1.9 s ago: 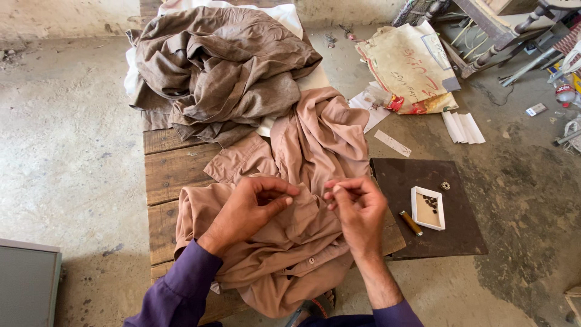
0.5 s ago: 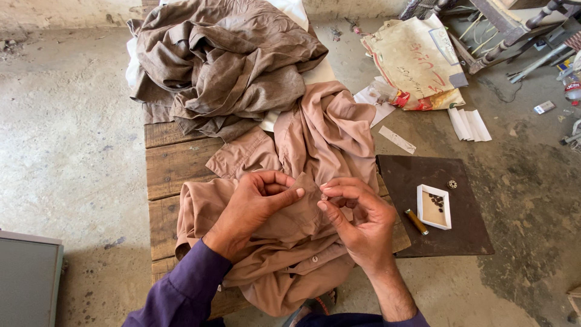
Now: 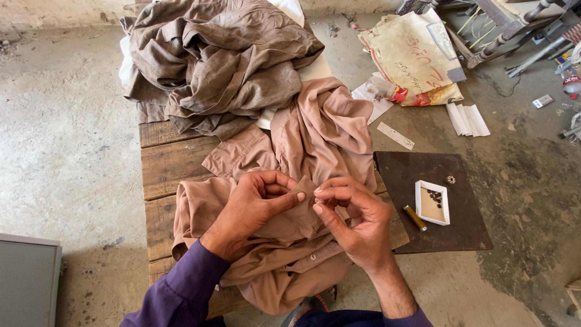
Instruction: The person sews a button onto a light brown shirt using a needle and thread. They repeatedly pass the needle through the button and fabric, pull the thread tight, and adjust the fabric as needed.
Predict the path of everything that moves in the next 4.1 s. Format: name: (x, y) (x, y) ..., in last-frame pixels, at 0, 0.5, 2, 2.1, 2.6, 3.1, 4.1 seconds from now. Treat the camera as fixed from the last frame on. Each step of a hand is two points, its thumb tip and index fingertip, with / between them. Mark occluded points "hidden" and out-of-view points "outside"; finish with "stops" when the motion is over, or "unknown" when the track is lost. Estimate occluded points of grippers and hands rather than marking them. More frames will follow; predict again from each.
threaded sewing needle: (317, 197) (313, 199) (309, 197) (309, 197) (310, 196) (300, 213) (366, 178)
small brown button: (319, 201) (315, 203) (309, 201) (309, 201) (305, 196) (294, 188) (292, 189)
left hand: (300, 196)/(300, 194) (302, 198)/(303, 196) (305, 199)/(307, 199) (303, 200)/(305, 203) (301, 198)/(302, 192) (292, 188)/(287, 189) (291, 190)/(282, 189)
right hand: (319, 208)/(319, 197) (316, 211)/(316, 202) (313, 202)/(315, 197) (313, 201)/(315, 197) (313, 203)/(318, 197) (293, 224)/(303, 219) (379, 177)/(376, 172)

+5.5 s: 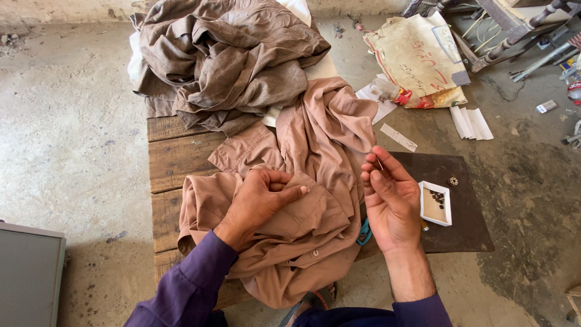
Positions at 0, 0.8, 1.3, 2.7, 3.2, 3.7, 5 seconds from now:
threaded sewing needle: (379, 164) (394, 162) (408, 165) (325, 197) hidden hidden hidden
small brown button: (307, 189) (314, 201) (318, 210) hidden (316, 205) (311, 196) (311, 195)
left hand: (305, 190)/(306, 187) (307, 196)/(296, 172) (316, 212)/(318, 203) (304, 193)/(293, 168) (314, 207)/(316, 191) (310, 197)/(312, 194) (307, 194)/(313, 198)
right hand: (375, 177)/(377, 151) (387, 183)/(397, 162) (399, 177)/(402, 167) (324, 204)/(323, 190) (323, 205)/(316, 197) (326, 206)/(317, 202) (319, 204)/(313, 196)

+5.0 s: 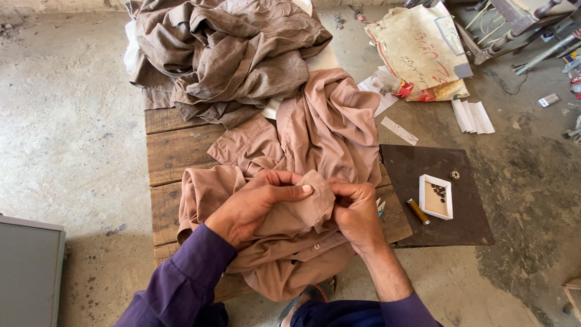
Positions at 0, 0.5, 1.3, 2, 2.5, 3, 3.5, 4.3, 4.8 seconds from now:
left hand: (306, 189)/(312, 193) (306, 184)/(311, 180) (314, 193)/(321, 180) (315, 190)/(321, 180) (315, 196)/(313, 184) (320, 196)/(319, 182) (320, 197)/(319, 183) (314, 196)/(317, 185) (314, 193)/(318, 186)
right hand: (318, 199)/(312, 191) (324, 200)/(313, 195) (313, 198)/(314, 190) (317, 197)/(319, 188) (315, 195)/(314, 187) (315, 196)/(315, 187) (315, 194)/(315, 186) (314, 196)/(325, 188) (318, 192)/(322, 185)

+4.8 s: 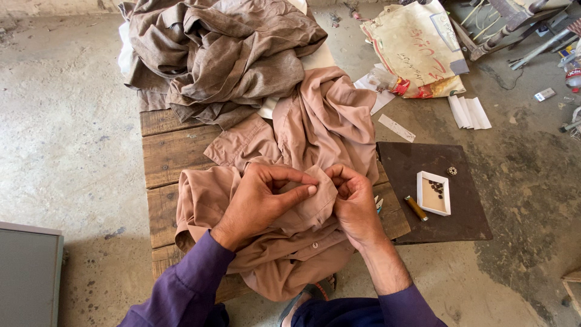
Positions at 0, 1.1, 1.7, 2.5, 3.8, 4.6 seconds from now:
small brown button: (315, 186) hidden hidden hidden (297, 178) (300, 177)
left hand: (311, 191)/(315, 184) (300, 183)/(303, 168) (304, 190)/(307, 174) (295, 182)/(297, 172) stops
right hand: (315, 189)/(319, 183) (309, 187)/(313, 178) (309, 188)/(315, 186) (316, 193)/(325, 190) (323, 185)/(319, 181) (320, 182)/(321, 170)

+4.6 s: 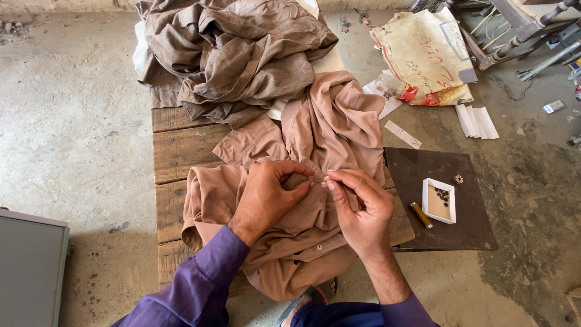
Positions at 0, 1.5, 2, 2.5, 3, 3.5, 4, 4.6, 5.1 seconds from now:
threaded sewing needle: (322, 179) (318, 182) (321, 183) (319, 183) (320, 184) hidden hidden hidden (340, 179)
small brown button: (310, 179) (315, 182) (316, 182) (315, 182) (318, 185) (320, 189) (323, 194) stops
left hand: (307, 184)/(308, 173) (314, 188)/(314, 173) (314, 191)/(317, 169) (311, 192)/(316, 172) (314, 194)/(324, 171) (318, 193)/(325, 173) (317, 197)/(329, 173) (322, 193)/(316, 182) (323, 191)/(316, 185)
right hand: (330, 185)/(331, 173) (324, 187)/(323, 174) (328, 188)/(335, 186) (325, 189)/(332, 187) (324, 193)/(329, 192) (332, 197)/(331, 182) (333, 190)/(322, 192) (341, 184)/(332, 180) (344, 178)/(338, 176)

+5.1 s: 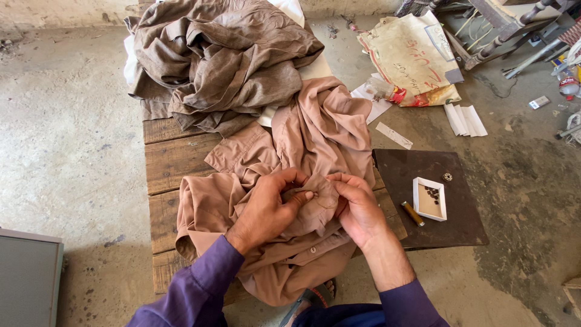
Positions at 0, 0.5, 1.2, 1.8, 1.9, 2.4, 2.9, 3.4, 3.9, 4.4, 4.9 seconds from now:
threaded sewing needle: (330, 181) (336, 176) (353, 169) (352, 170) (351, 170) (351, 169) (340, 171) (344, 170) (351, 164) (356, 163) (369, 157)
small brown button: (315, 194) (321, 199) (318, 192) (324, 201) (324, 201) (324, 202) (320, 206) (325, 209) stops
left hand: (312, 194)/(305, 188) (314, 200)/(313, 194) (313, 195)/(316, 192) (316, 202)/(323, 193) (316, 203)/(324, 194) (317, 205)/(326, 193) (319, 209)/(318, 206) (324, 225)/(328, 205) (321, 227)/(326, 204) (323, 223)/(327, 208) (320, 215)/(327, 204)
right hand: (334, 180)/(328, 178) (343, 173)/(341, 173) (364, 166)/(359, 169) (361, 166)/(357, 169) (361, 167)/(356, 169) (360, 166)/(356, 168) (345, 170)/(341, 168) (349, 166)/(347, 165) (345, 167)/(359, 155) (352, 162)/(352, 162) (363, 159)/(365, 162)

